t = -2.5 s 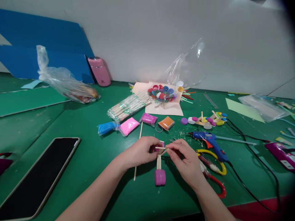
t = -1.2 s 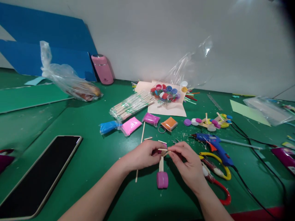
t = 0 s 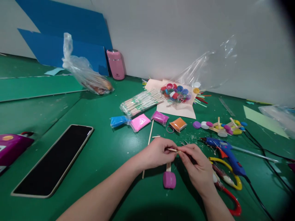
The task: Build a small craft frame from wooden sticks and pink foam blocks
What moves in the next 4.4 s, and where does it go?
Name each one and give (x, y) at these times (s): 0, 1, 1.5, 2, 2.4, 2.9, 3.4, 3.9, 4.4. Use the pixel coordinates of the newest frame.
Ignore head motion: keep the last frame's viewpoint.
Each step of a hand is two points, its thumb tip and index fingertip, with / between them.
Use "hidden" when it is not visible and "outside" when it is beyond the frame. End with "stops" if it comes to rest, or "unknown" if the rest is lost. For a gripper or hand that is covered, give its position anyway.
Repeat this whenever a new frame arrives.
red and yellow handled scissors: (218, 178) (218, 178) (218, 178) (218, 178) (218, 178) (218, 178) (214, 171) (217, 169) (209, 186)
short wooden stick: (177, 152) (177, 153) (177, 153) (182, 159) (196, 169) (201, 170) (185, 154) (172, 144) (185, 149)
left hand: (176, 155)/(181, 156) (177, 154)/(179, 155) (177, 155)/(177, 149) (180, 160)/(178, 158) (195, 171)/(197, 187) (201, 172)/(206, 185) (186, 157)/(188, 157) (172, 146)/(178, 155) (183, 152)/(188, 161)
right hand: (181, 154)/(176, 149) (180, 154)/(177, 150) (180, 154)/(177, 152) (186, 160)/(183, 159) (196, 167)/(193, 167) (202, 169)/(197, 167) (225, 179)/(220, 164) (228, 185)/(219, 163) (211, 208)/(209, 168)

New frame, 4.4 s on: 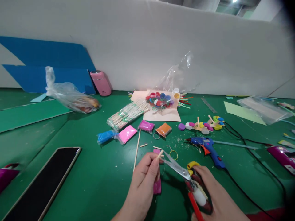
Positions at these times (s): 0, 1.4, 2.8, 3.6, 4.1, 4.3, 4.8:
red and yellow handled scissors: (194, 186) (191, 193) (196, 207) (193, 200) stops
short wooden stick: (159, 155) (167, 166) (172, 182) (169, 168) (169, 171) stops
left hand: (157, 158)/(163, 166) (165, 169)/(171, 178) (168, 184)/(174, 192) (170, 171)/(170, 180) (168, 176)/(173, 183) stops
right hand: (197, 207)/(191, 168) (190, 206)/(185, 173) (190, 217)/(185, 190) (186, 209)/(181, 195) (189, 211)/(182, 186) (193, 214)/(182, 186) (190, 220)/(183, 184)

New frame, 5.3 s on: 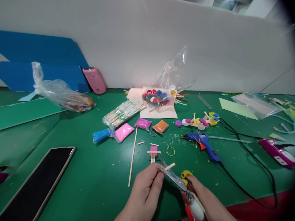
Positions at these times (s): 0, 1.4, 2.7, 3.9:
red and yellow handled scissors: (189, 195) (184, 199) (187, 198) (188, 204)
short wooden stick: (166, 169) (165, 178) (167, 176) (163, 178)
left hand: (163, 173)/(168, 182) (162, 180)/(163, 191) (162, 179)/(164, 193) (164, 183)/(165, 191)
right hand: (188, 212)/(179, 180) (183, 205)/(177, 190) (181, 207)/(175, 187) (184, 211)/(177, 192)

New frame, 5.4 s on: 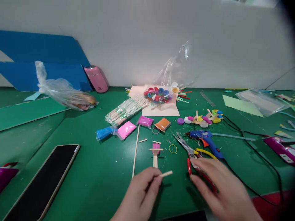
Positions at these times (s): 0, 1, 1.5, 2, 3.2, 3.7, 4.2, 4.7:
red and yellow handled scissors: (194, 157) (200, 159) stops
short wooden stick: (163, 176) (166, 186) (155, 176) (148, 171) (129, 138) (124, 131) (143, 146) (146, 151)
small wooden stick offcut: hidden hidden (171, 166) (172, 154) hidden hidden hidden hidden
long wooden stick: (136, 153) (136, 153) (136, 153) (136, 153) hidden (125, 164) (140, 165) (142, 172)
left hand: (162, 177)/(164, 186) (156, 193)/(164, 189) (157, 174)/(164, 181) (148, 166)/(149, 177) (131, 141)/(132, 143) (126, 134)/(128, 136) (146, 146)/(146, 154) (151, 152)/(148, 160)
right hand: (196, 179)/(191, 164) (168, 186)/(174, 197) (173, 168)/(177, 178) (177, 156)/(174, 152) unknown

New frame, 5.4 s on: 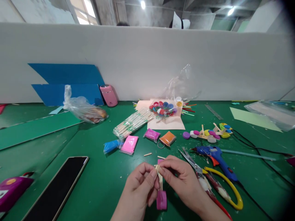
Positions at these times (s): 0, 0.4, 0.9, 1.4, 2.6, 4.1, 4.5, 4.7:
red and yellow handled scissors: (206, 178) (206, 178) (206, 178) (206, 178) (206, 178) (214, 183) (209, 199) (202, 208)
short wooden stick: (156, 169) (157, 168) (160, 170) (162, 172) (177, 161) (174, 183) stops
long wooden stick: (156, 172) (158, 171) (159, 175) (153, 211) (159, 185) (153, 179) (151, 165) (157, 166)
left hand: (161, 168)/(158, 178) (162, 168)/(159, 176) (164, 171)/(160, 179) (162, 176)/(167, 187) (160, 183)/(166, 194) (155, 179)/(160, 189) (154, 171)/(159, 174) (158, 171)/(165, 174)
right hand: (160, 169)/(155, 173) (160, 169)/(155, 171) (161, 170)/(159, 176) (164, 161)/(164, 169) (178, 155)/(179, 162) (226, 188)/(218, 177) outside/(202, 182) outside/(193, 185)

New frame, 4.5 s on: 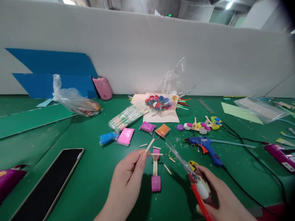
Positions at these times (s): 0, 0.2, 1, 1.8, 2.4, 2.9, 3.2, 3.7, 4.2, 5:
red and yellow handled scissors: (197, 180) (190, 187) (184, 188) (180, 199) (182, 197) (181, 197) (181, 198) (181, 198) (181, 195) (182, 198)
long wooden stick: (146, 152) (151, 152) (154, 164) (146, 176) (153, 172) (152, 172) (152, 172) (152, 172) (153, 170) (152, 172)
left hand: (149, 158)/(154, 160) (152, 157)/(159, 160) (157, 167)/(160, 178) (150, 180)/(156, 188) (155, 173)/(157, 184) (155, 174)/(155, 183) (155, 173)/(153, 184) (156, 174)/(155, 182) (155, 172)/(154, 181) (155, 172)/(153, 184)
right hand: (200, 201)/(192, 167) (192, 211)/(184, 170) (183, 211)/(177, 169) (180, 212)/(172, 186) (180, 208)/(173, 183) (179, 210)/(172, 184) (179, 209)/(173, 186) (179, 210)/(173, 187) (179, 209)/(175, 189) (181, 210)/(176, 191)

